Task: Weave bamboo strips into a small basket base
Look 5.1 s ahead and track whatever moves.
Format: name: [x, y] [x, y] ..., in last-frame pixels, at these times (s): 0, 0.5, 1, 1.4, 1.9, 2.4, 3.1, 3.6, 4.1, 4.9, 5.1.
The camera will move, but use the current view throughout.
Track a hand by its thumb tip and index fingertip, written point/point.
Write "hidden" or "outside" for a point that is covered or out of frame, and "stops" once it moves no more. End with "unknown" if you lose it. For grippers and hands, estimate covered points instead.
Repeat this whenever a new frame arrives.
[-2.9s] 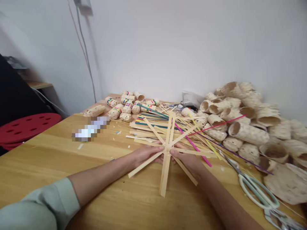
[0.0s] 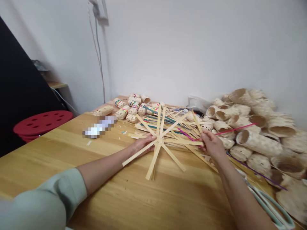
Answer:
star-shaped woven bamboo base: [160, 141] [161, 142] [164, 145] [166, 146] [166, 144] [165, 144] [166, 146] [164, 146] [164, 147] stops
flat natural bamboo strip: [203, 135] [213, 150] [199, 152] [197, 165] [201, 160] [200, 153] [200, 155] [197, 157] [195, 157] [198, 152] [196, 154]
left hand: [157, 138]/[159, 135] [159, 138]/[161, 137] [164, 140]/[165, 138] [166, 144]/[169, 141] [166, 142]/[168, 139] [165, 141]/[167, 132] [166, 144]/[169, 136] [164, 143]/[169, 137] [165, 143]/[168, 138] [164, 140]/[168, 136] [163, 139]/[167, 135]
right hand: [200, 133]/[200, 132] [211, 129]/[214, 130] [189, 136]/[187, 128] [179, 144]/[174, 138] [180, 139]/[172, 135] [180, 140]/[177, 135] [172, 135]/[169, 138] [169, 132]/[170, 135] [164, 137]/[163, 139] [174, 140]/[175, 138] [173, 141]/[173, 139]

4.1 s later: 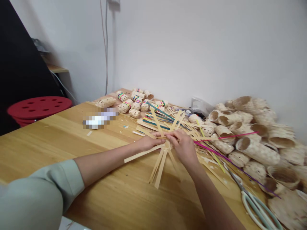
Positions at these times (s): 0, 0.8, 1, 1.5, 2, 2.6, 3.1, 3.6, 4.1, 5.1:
star-shaped woven bamboo base: [167, 146] [165, 146] [165, 146] [166, 148] [167, 151] [166, 151] [165, 148] [167, 152] [169, 154] [170, 154]
flat natural bamboo strip: [198, 159] [200, 154] [198, 156] [199, 159] [203, 166] [201, 162] [208, 166] [204, 168] [204, 176] [207, 177]
right hand: [168, 135]/[166, 137] [177, 140]/[178, 138] [176, 141]/[176, 139] [178, 142]/[176, 143] [176, 144]/[174, 146] [175, 144]/[175, 146] [181, 142]/[181, 142] [178, 143]/[177, 142] [174, 145]/[171, 142] [174, 146]/[172, 143]

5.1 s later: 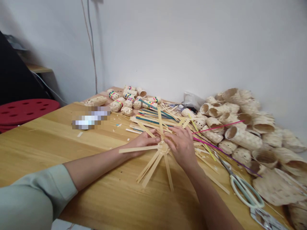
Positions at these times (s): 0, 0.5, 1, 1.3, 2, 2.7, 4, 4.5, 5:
star-shaped woven bamboo base: [163, 148] [163, 147] [163, 147] [162, 147] [161, 147] [160, 147] [156, 136] [159, 139] [161, 139]
flat natural bamboo strip: [197, 165] [187, 161] [184, 160] [181, 160] [179, 164] [182, 155] [181, 134] [183, 133] [186, 134]
left hand: [162, 141]/[164, 135] [163, 140]/[166, 136] [161, 140]/[167, 136] [161, 140]/[165, 136] [159, 139]/[164, 136] [160, 136]/[159, 136] [155, 125]/[152, 127] [159, 134]/[159, 135] unknown
right hand: [166, 139]/[165, 136] [169, 136]/[168, 138] [170, 136]/[169, 138] [170, 136]/[169, 138] [169, 137]/[168, 139] [168, 137]/[163, 138] [174, 136]/[175, 146] [175, 136]/[175, 140] [167, 139]/[167, 140]

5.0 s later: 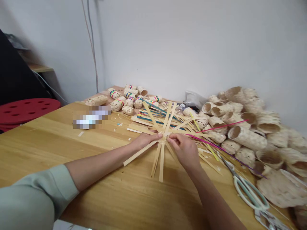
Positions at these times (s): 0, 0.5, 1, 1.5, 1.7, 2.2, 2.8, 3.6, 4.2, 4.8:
star-shaped woven bamboo base: [163, 139] [163, 140] [163, 141] [162, 135] [160, 132] [165, 139] [178, 132] [166, 138] [161, 140] [170, 135]
flat natural bamboo strip: [188, 134] [188, 135] [189, 138] [186, 132] [184, 130] [200, 133] [216, 134] [210, 132] [211, 131] [210, 133]
right hand: [169, 139]/[169, 140] [169, 139]/[169, 142] [166, 138]/[170, 139] [174, 134]/[175, 135] [175, 135]/[175, 140] [168, 142]/[165, 144] [180, 133]/[179, 137] [170, 138]/[169, 141] [164, 142]/[164, 144] [173, 136]/[173, 140]

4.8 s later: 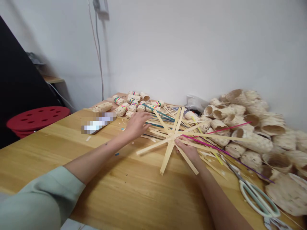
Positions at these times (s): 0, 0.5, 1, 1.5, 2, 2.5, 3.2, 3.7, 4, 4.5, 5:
star-shaped woven bamboo base: [172, 138] [167, 141] [166, 141] [167, 141] [168, 139] [168, 139] [172, 136] [168, 139] [167, 141] [164, 140] [170, 158]
flat natural bamboo strip: [210, 135] [212, 136] [206, 133] [206, 134] [192, 116] [190, 115] [199, 113] [186, 114] [184, 114] [182, 114] [204, 161]
left hand: [152, 123]/[153, 121] [158, 133]/[161, 136] [159, 133]/[159, 136] [160, 133]/[159, 135] [159, 135]/[162, 136] [160, 138]/[166, 136] [160, 130]/[157, 139] [163, 132]/[170, 136] [165, 137]/[168, 139] [161, 135]/[165, 139] [170, 152]/[168, 160]
right hand: [175, 139]/[175, 143] [171, 141]/[170, 143] [170, 142]/[170, 144] [170, 141]/[170, 144] [171, 140]/[171, 144] [171, 140]/[171, 143] [176, 138]/[175, 140] [171, 142]/[169, 144] [171, 144]/[168, 140] [189, 151]/[187, 150] [192, 143]/[195, 144]

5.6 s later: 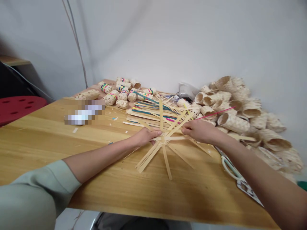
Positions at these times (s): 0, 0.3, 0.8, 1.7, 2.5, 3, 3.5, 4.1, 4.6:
star-shaped woven bamboo base: [163, 140] [162, 138] [161, 140] [159, 134] [158, 134] [157, 134] [156, 132] [156, 128] [156, 128]
left hand: [164, 133]/[165, 137] [164, 133]/[164, 138] [163, 133]/[163, 138] [158, 127]/[161, 131] [160, 127]/[162, 129] [159, 127]/[162, 128] [156, 125]/[160, 126] [155, 122]/[158, 122] [156, 121]/[158, 122]
right hand: [184, 129]/[187, 136] [179, 127]/[178, 131] [178, 133]/[184, 137] [170, 132]/[172, 135] [165, 129]/[165, 132] [165, 131]/[162, 133] [163, 129]/[164, 130] [165, 128]/[163, 126] [166, 128]/[166, 128]

